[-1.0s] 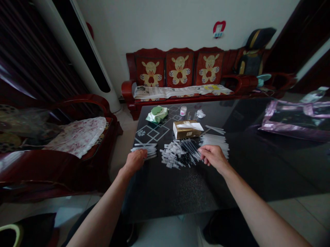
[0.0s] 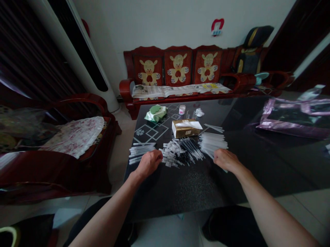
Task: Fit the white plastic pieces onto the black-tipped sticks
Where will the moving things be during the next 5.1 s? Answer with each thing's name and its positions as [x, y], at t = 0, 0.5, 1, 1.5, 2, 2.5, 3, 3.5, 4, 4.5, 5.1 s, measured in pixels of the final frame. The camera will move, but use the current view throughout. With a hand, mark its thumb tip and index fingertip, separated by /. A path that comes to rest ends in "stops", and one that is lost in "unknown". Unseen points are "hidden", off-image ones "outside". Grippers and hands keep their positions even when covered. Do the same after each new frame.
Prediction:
translucent white pen barrel: [219, 163] [205, 152] [194, 154] [182, 157] [181, 151] [176, 163] [190, 147] [193, 147] [176, 159] [173, 168] [170, 158]
thin black-tipped pen refill: hidden hidden hidden [186, 162] [192, 167] [181, 174] [176, 174] [177, 174] hidden hidden hidden
left hand: [160, 160]/[162, 160] [167, 164]/[169, 165] [168, 163]/[169, 165] [166, 149]/[167, 149] [162, 147]/[160, 151] [168, 150]/[169, 154] [179, 163]/[177, 165] [183, 169]/[181, 170] [165, 151]/[172, 155] [168, 153]/[169, 157] [162, 150]/[161, 153]
right hand: [216, 160]/[215, 161] [204, 154]/[203, 154] [197, 156]/[197, 156] [188, 164]/[189, 166] [185, 160]/[187, 165] [178, 168]/[181, 170] [187, 149]/[186, 153] [191, 146]/[189, 149] [174, 159]/[174, 162] [174, 162]/[175, 171] [186, 155]/[186, 156]

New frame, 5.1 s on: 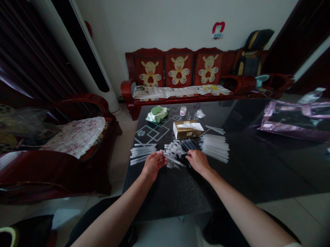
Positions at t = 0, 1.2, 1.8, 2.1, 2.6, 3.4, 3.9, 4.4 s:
small pen tip: [187, 156] [181, 159] [181, 159] [183, 156] stops
right hand: [187, 156]/[188, 158] [181, 160]/[181, 159] [181, 160]/[182, 157] [182, 155]/[183, 158] [183, 154]/[183, 160] stops

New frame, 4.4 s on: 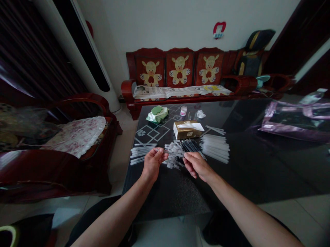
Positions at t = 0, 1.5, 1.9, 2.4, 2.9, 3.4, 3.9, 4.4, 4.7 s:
translucent white pen barrel: [173, 154] [182, 151] [183, 150] [184, 152] [183, 158] [181, 161] [175, 162] [170, 168] [169, 169]
white plastic pen cap: hidden hidden hidden [170, 167] [169, 158] [170, 160] [166, 161] hidden hidden
left hand: [164, 150]/[162, 151] [170, 161]/[171, 158] [169, 170]/[171, 169] [168, 171]/[171, 170] [170, 160]/[170, 159] [170, 159]/[172, 159] [165, 149]/[170, 160] [162, 147]/[169, 163] [163, 149]/[172, 163]
right hand: [184, 153]/[184, 163] [188, 152]/[187, 158] [190, 153]/[189, 158] [190, 154]/[189, 159] [192, 159]/[193, 163] [190, 162]/[192, 165] [184, 163]/[183, 168] [176, 169]/[177, 174] [175, 170]/[179, 177]

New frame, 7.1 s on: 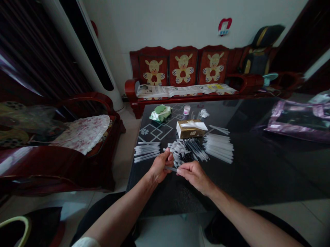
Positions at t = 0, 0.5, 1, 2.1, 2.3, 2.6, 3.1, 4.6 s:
translucent white pen barrel: [173, 169] [171, 164] [184, 168] [151, 155] [151, 154] [151, 155] [143, 159] [143, 159]
translucent white pen barrel: hidden hidden hidden hidden hidden [218, 157] [204, 159] [170, 152]
left hand: [170, 148]/[170, 159] [163, 143]/[171, 155] [180, 170]/[182, 170] [147, 158]/[149, 156] [146, 156]/[149, 155] [147, 156]/[150, 155] [169, 156]/[170, 154] [167, 152]/[168, 152]
right hand: [178, 169]/[179, 178] [180, 164]/[178, 171] [186, 162]/[189, 170] [218, 146]/[216, 148] [221, 153]/[219, 154] [222, 158]/[220, 157] [206, 162]/[205, 162] [199, 149]/[199, 152]

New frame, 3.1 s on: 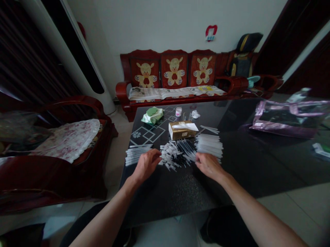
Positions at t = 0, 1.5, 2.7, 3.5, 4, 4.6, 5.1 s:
translucent white pen barrel: [196, 159] [161, 154] [170, 158] [167, 155] [175, 163] [164, 153] [162, 156]
left hand: [161, 158]/[162, 157] [159, 154]/[160, 155] [162, 157]/[162, 158] [158, 155]/[160, 156] [169, 168]/[170, 166] [165, 158]/[163, 157] [164, 157]/[164, 157]
right hand: [198, 162]/[197, 162] [190, 150]/[191, 152] [195, 152]/[196, 154] [197, 152]/[199, 153] [183, 158]/[178, 158] [184, 157]/[183, 158] [186, 155]/[184, 157]

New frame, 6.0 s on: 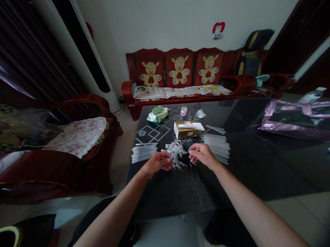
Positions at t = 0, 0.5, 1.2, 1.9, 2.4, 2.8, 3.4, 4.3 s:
translucent white pen barrel: [174, 156] [180, 159] stops
left hand: [174, 160]/[173, 159] [176, 165]/[176, 164] stops
right hand: [188, 151]/[189, 152] [190, 153]/[188, 152] [189, 155]/[187, 154] [187, 152]/[189, 157] stops

